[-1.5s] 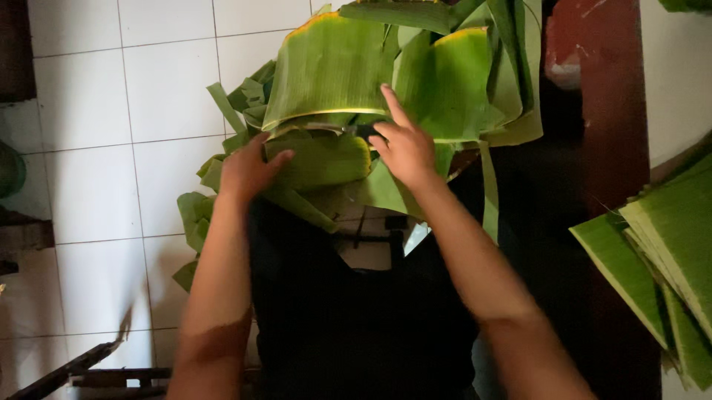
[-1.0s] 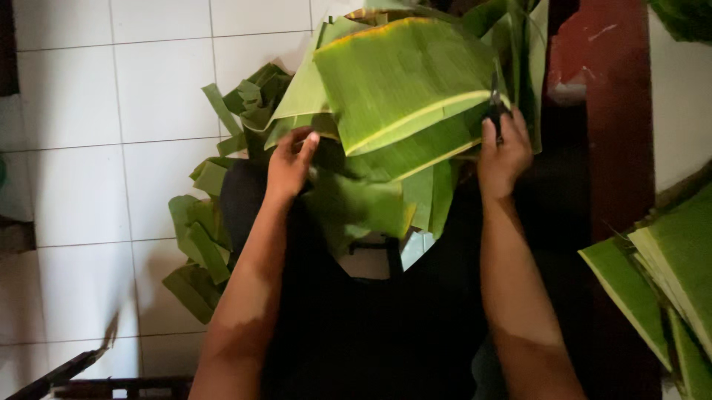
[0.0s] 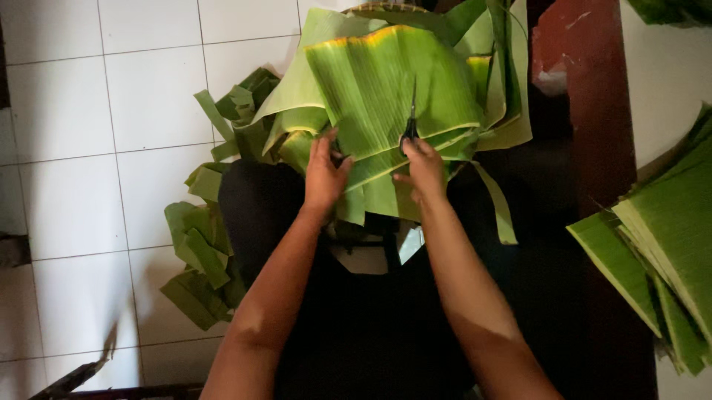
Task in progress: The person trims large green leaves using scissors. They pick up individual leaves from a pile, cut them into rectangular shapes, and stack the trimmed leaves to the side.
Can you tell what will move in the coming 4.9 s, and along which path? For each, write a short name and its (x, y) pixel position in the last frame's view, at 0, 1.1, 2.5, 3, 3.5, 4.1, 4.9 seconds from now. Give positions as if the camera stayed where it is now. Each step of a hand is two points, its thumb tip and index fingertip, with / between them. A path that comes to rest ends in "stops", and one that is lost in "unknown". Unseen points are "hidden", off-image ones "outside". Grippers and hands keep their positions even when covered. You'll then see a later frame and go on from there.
black-handled scissors: (411, 122) (401, 100) hidden hidden (508, 124) (310, 197) (349, 215)
large yellow-edged banana leaf: (389, 94) (377, 81) hidden (580, 47) (355, 93) (354, 129) (363, 134)
narrow banana leaf strip: hidden hidden hidden hidden (165, 76) (195, 108) (152, 182)
left hand: (351, 162)/(335, 130) (357, 149)/(339, 118) (293, 94)/(275, 69) (429, 122)/(456, 129) (277, 125)/(281, 125) (237, 169)/(239, 158) (161, 207)/(170, 199)
right hand: (409, 141)/(408, 139) (392, 131)/(383, 121) unknown

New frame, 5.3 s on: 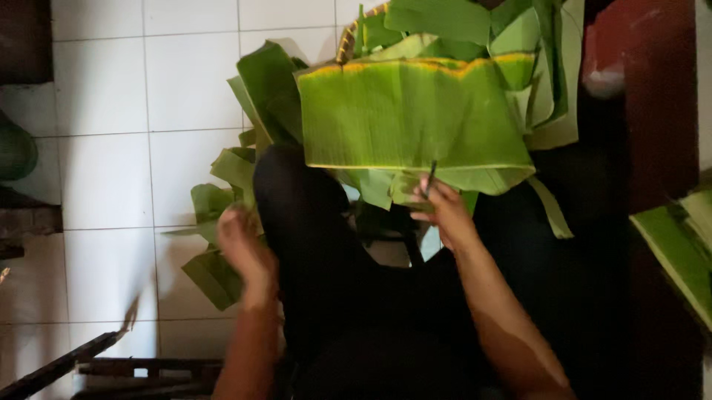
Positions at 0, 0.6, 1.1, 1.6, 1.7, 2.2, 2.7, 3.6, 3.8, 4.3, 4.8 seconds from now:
black-handled scissors: (431, 178) (409, 215) (400, 209) (436, 174) (438, 154) (440, 124) (572, 111) (401, 144) (417, 185) (418, 211) (459, 191)
large yellow-edged banana leaf: (412, 117) (417, 119) (403, 121) (407, 124) (400, 108) (390, 109) (365, 120) (384, 107) (384, 108) (385, 111) (378, 110)
left hand: (239, 219)/(245, 212) (340, 149)/(339, 147) (333, 158)/(335, 153) (327, 162)/(327, 155) (327, 163)/(327, 158) (312, 156)/(315, 149) (272, 155)/(273, 142) (339, 159)/(361, 160) (328, 154)/(350, 142) (321, 154)/(339, 138) (314, 154)/(332, 136)
right hand: (428, 181)/(420, 181) (412, 215)/(402, 229) (405, 207)/(397, 228) (425, 195)/(413, 186) (430, 170)/(418, 164) (432, 139)/(424, 134) (558, 124)/(538, 113) (387, 175)/(374, 166) (408, 205)/(394, 203) (427, 223)/(420, 245) (453, 207)/(438, 206)

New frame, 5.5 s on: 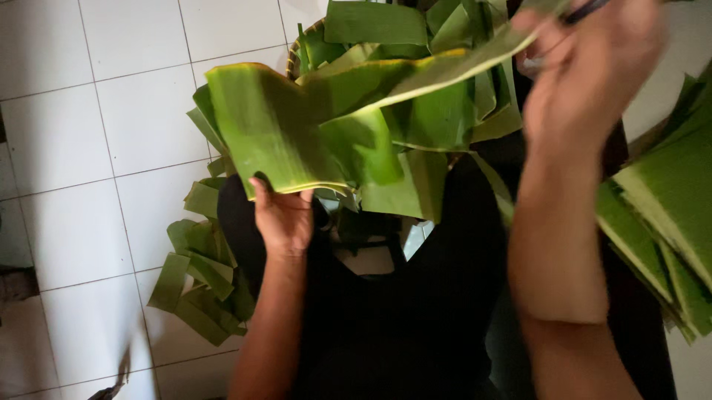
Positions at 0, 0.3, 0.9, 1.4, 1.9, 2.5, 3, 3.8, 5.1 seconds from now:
black-handled scissors: (581, 13) (377, 125) (333, 181) (473, 153) (387, 202) (344, 218) (340, 214) (366, 191) hidden
large yellow-edged banana leaf: (300, 122) (314, 99) (310, 122) (319, 107) (304, 122) (255, 130) (242, 129) (214, 128) (671, 185)
folded yellow-edged banana leaf: hidden hidden (383, 143) (383, 143) (383, 143) (383, 143) (383, 143) (383, 143) (400, 140)
left hand: (248, 178)/(270, 155) (279, 177)/(310, 156) (284, 180)/(303, 175) (284, 171)/(306, 150) (265, 175)/(282, 154) (245, 195)/(263, 174) (238, 203)/(257, 179) (190, 199)/(208, 173) (358, 167)/(365, 160)
right hand: (570, 0)/outside (359, 152)/(351, 144) (335, 214)/(326, 204) (441, 160)/(429, 154) (385, 234)/(383, 246) (369, 230)/(348, 260) (354, 228)/(343, 250) (360, 207)/(344, 205) (376, 193)/(353, 189)

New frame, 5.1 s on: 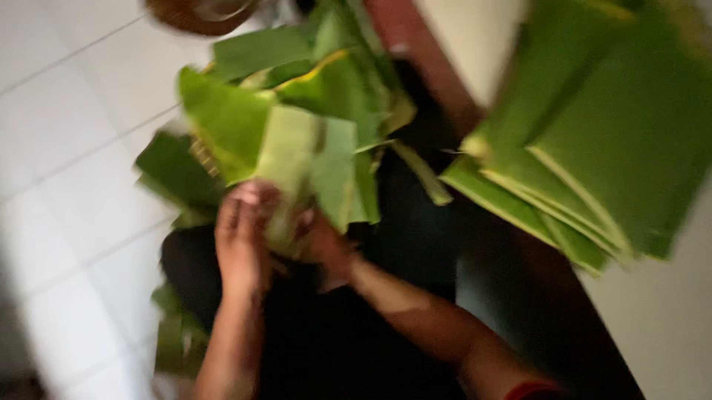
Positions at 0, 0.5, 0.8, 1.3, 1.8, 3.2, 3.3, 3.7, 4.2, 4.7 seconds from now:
black-handled scissors: hidden (331, 196) (354, 222) (351, 250) (340, 245) (307, 161) (315, 149) (366, 116) (309, 166) (307, 205)
folded yellow-edged banana leaf: (298, 161) (283, 170) (289, 166) (205, 96) (247, 171) (245, 163) (245, 160) (234, 173) (229, 164) (210, 167)
left hand: (261, 201)/(272, 190) (269, 241)/(268, 202) (245, 216)/(245, 178) (93, 128)/(136, 123) (208, 218)/(216, 210) (214, 224)/(221, 215) (213, 225)/(221, 217) (189, 231)/(196, 220) (237, 210)/(255, 200) (237, 200)/(240, 193)
right hand: (309, 213)/(290, 215) (334, 194)/(317, 200) (372, 250)/(347, 262) (369, 281)/(347, 286) (336, 237)/(347, 258) (305, 170)/(303, 175) (311, 164)/(309, 165) (361, 125)/(361, 122) (306, 188)/(305, 180) (308, 205)/(308, 215)

